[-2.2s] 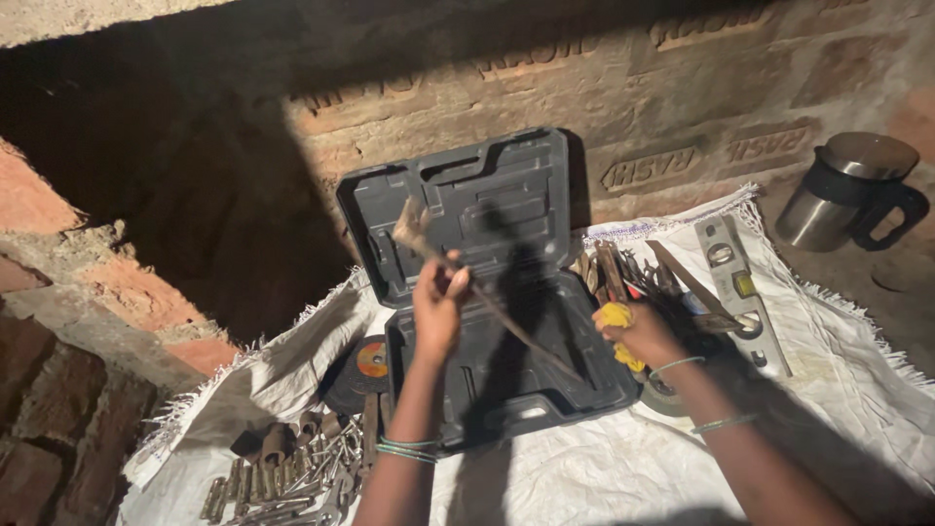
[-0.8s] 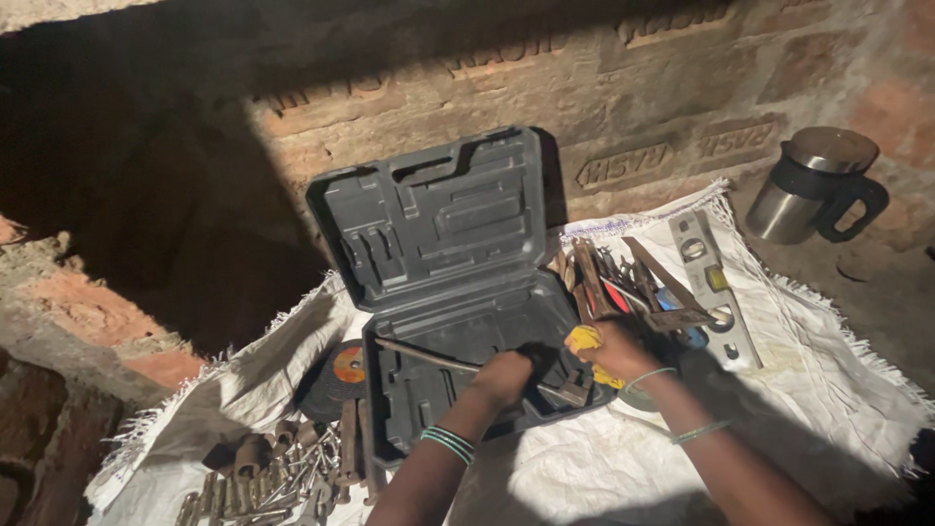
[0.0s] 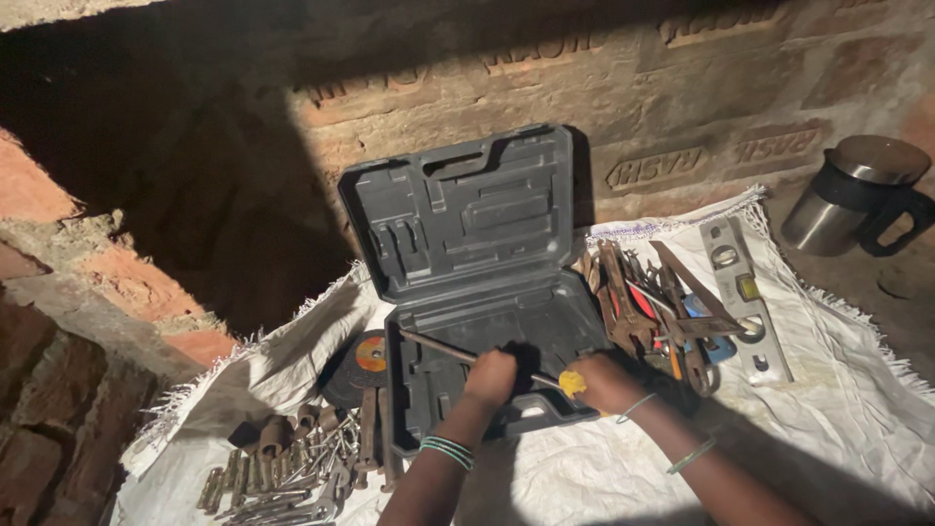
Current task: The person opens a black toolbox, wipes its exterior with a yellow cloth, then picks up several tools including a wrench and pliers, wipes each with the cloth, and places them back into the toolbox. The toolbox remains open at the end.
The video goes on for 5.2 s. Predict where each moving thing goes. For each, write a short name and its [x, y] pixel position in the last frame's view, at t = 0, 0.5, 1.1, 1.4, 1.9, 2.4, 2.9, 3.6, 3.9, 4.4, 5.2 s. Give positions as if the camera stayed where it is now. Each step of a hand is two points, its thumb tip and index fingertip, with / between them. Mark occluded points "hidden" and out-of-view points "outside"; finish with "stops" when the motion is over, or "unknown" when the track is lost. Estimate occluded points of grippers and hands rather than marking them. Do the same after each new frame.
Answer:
rusty hammer with thin metal handle: [504, 367] [497, 380] [494, 378] [500, 373] [524, 359] [483, 339] stops
yellow cloth: [573, 383] [599, 355] [605, 330] [629, 297] [615, 300] [605, 288] [571, 301] [511, 331] [528, 253] [521, 264] [518, 281]
rusty adjustable wrench: [619, 295] [619, 295] [619, 295] [619, 295] [627, 264] [618, 234] [587, 330] [534, 317] [549, 313] [553, 321] [558, 334]
left hand: [507, 369]/[506, 370] [514, 374]/[514, 367] [516, 379]/[520, 370] [528, 373]/[530, 364] [551, 364]/[549, 357] [518, 280]/[576, 306] [528, 361]/[560, 318] [510, 364]/[521, 319] [516, 370]/[535, 310] [520, 374]/[539, 314] [519, 380]/[541, 313]
right hand: [572, 398]/[568, 379] [575, 360]/[590, 351] [584, 319]/[595, 314] [614, 292]/[626, 283] [601, 299]/[619, 298] [600, 297]/[591, 269] [570, 303]/[546, 289] [521, 341]/[502, 322] [534, 261]/[525, 242] [531, 268]/[523, 253] [529, 296]/[516, 280]

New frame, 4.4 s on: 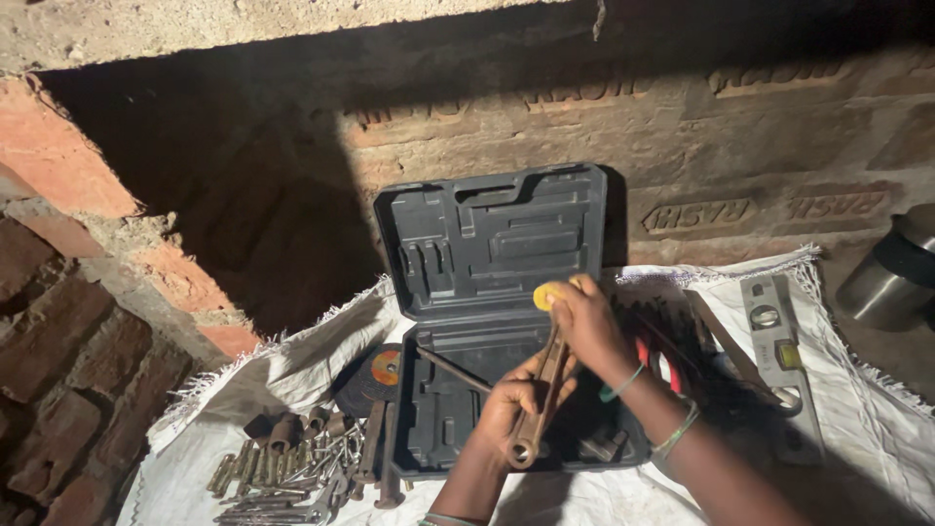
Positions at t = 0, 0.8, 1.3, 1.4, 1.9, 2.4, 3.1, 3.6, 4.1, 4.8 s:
yellow cloth: [548, 297] [542, 314] [511, 367] [509, 398] [504, 370] [540, 404] [539, 328] [514, 368] [518, 355] [552, 295]
rusty adjustable wrench: [546, 377] [542, 388] [525, 371] [517, 369] [507, 362] [496, 359] [533, 391] [513, 373] [510, 379] [546, 403]
left hand: [532, 409]/[560, 349] [529, 416]/[561, 350] [511, 403]/[538, 342] [497, 395]/[525, 338] [491, 344]/[512, 327] [495, 339]/[508, 339] [531, 352]/[548, 362] [497, 343]/[522, 340] [506, 342]/[528, 359] [549, 392]/[552, 380]
right hand: [558, 303]/[551, 287] [552, 331]/[540, 313] [532, 389]/[521, 357] [518, 419]/[513, 393] [518, 373]/[509, 346] [538, 386]/[528, 368] [543, 310]/[550, 303] [520, 370]/[521, 359] [527, 332]/[520, 316] [533, 304]/[533, 289]

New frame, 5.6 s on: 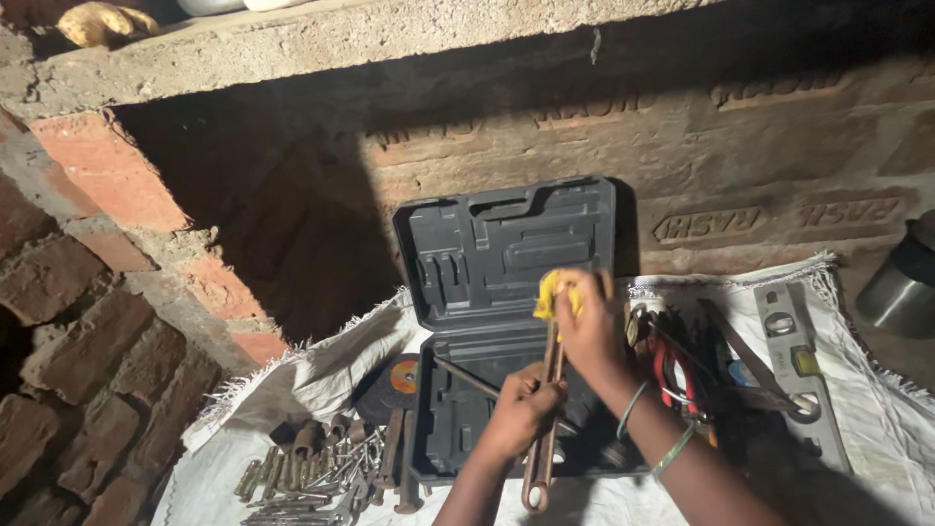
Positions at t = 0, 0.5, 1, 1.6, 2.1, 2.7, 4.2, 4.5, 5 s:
yellow cloth: [555, 292] [567, 290] [581, 299] [609, 335] [536, 480] [625, 423] [575, 370] stops
rusty adjustable wrench: [548, 390] [539, 381] [536, 377] [485, 384] [480, 394] [537, 390] [531, 352] stops
left hand: [563, 389]/[564, 391] [553, 374]/[552, 387] [546, 379]/[547, 385] [497, 378]/[498, 383] [496, 385]/[495, 384] [454, 365]/[465, 362] [489, 371]/[473, 347] [484, 372]/[458, 342] [461, 368]/[460, 357]
right hand: [564, 291]/[569, 280] [575, 290]/[576, 290] [591, 294]/[590, 289] [621, 312]/[617, 302] [499, 461]/[515, 454] [599, 381]/[586, 383] [579, 355]/[587, 345] [582, 360]/[587, 344] [586, 365]/[589, 345]

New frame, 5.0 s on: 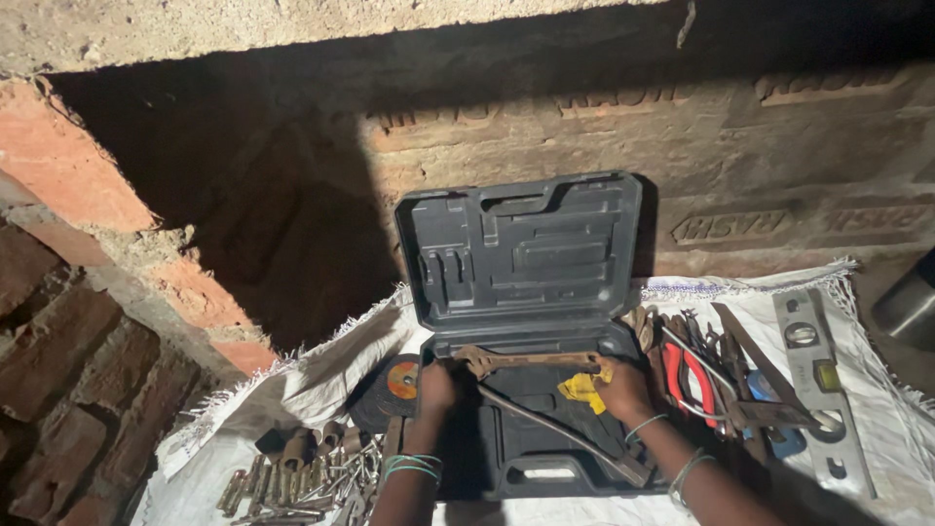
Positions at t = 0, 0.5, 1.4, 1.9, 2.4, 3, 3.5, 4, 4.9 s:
yellow cloth: [584, 389] [554, 391] [550, 391] [576, 391] [633, 391] [761, 430] [766, 447] [781, 436] [701, 388]
hooked rebar rod: hidden hidden hidden hidden hidden hidden hidden [751, 404] [628, 368]
left hand: [459, 376]/[459, 364] [466, 391]/[458, 371] [479, 404]/[472, 377] [530, 395]/[533, 361] [580, 396]/[587, 356] [643, 411]/[649, 387] [732, 450]/[729, 437] [796, 487]/[776, 463] [613, 402]/[608, 397]
right hand: [593, 377]/[596, 355] [547, 369]/[537, 357] [536, 365]/[531, 356] [566, 373]/[560, 359] [623, 371]/[621, 353] [753, 409]/[780, 410] [764, 412]/[783, 407] [792, 410]/[778, 409] [705, 349]/[704, 350]

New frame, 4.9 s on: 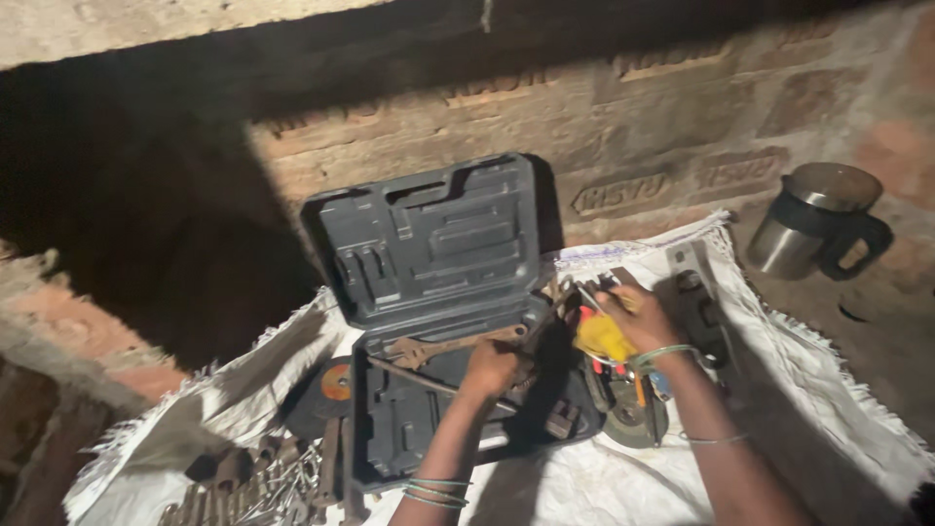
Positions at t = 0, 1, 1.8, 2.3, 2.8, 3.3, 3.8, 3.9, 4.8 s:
yellow cloth: [603, 336] [574, 291] [554, 322] [489, 351] [486, 351] [484, 378] [490, 378] [496, 376] [547, 388]
hooked rebar rod: [538, 330] [483, 336] [481, 359] [463, 293] [441, 297] [370, 351] [368, 364] [367, 365] [447, 361]
left hand: [528, 363]/[525, 359] [431, 406]/[439, 396] [437, 407]/[448, 393] [463, 347]/[476, 353] [430, 319]/[433, 328] [378, 324]/[395, 363] [361, 339]/[390, 370] [355, 341]/[385, 373] [353, 363]/[368, 357]
right hand: [601, 301]/[603, 302] [568, 238]/[581, 254] [533, 291]/[551, 307] [494, 307]/[475, 324] [476, 360]/[480, 349] [452, 390]/[459, 375] [466, 364]/[476, 374] [483, 347]/[485, 362] [531, 363]/[528, 369]

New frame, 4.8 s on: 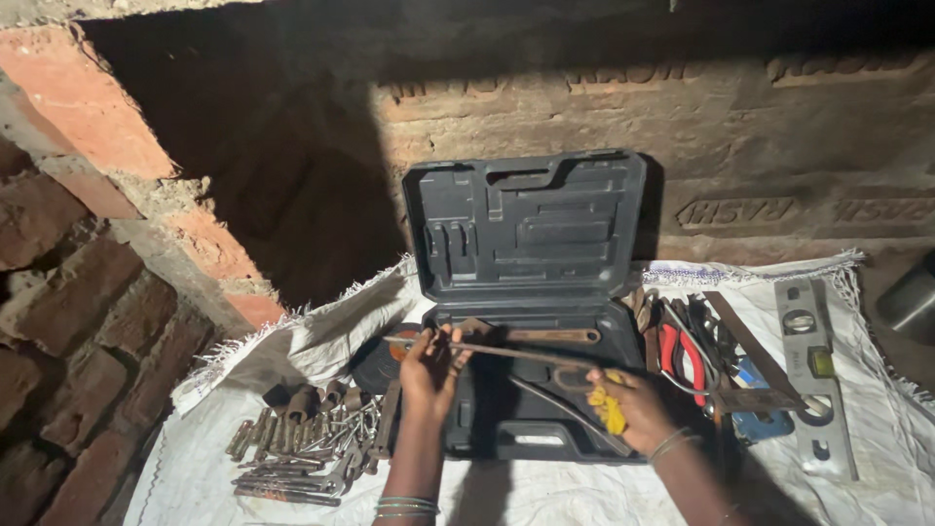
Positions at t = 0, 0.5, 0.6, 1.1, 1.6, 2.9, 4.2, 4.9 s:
yellow cloth: [609, 405] [629, 397] [629, 398] [633, 444] [635, 443] [619, 448] [596, 428] [622, 415]
hooked rebar rod: [511, 354] [539, 352] [541, 353] [540, 374] [534, 377] [516, 386] [521, 390] [522, 394]
left hand: [422, 334]/[437, 332] [453, 336]/[462, 333] [455, 333]/[466, 330] [465, 336]/[475, 330] [456, 344]/[466, 343] [462, 386]/[464, 379] [505, 374]/[490, 378] [510, 366]/[499, 370]
right hand: [597, 375]/[592, 381] [623, 370]/[620, 371] [621, 372]/[619, 372] [609, 423]/[621, 422] [606, 427]/[619, 428] [590, 427]/[600, 427] [576, 437]/[586, 430] [590, 399]/[605, 395]

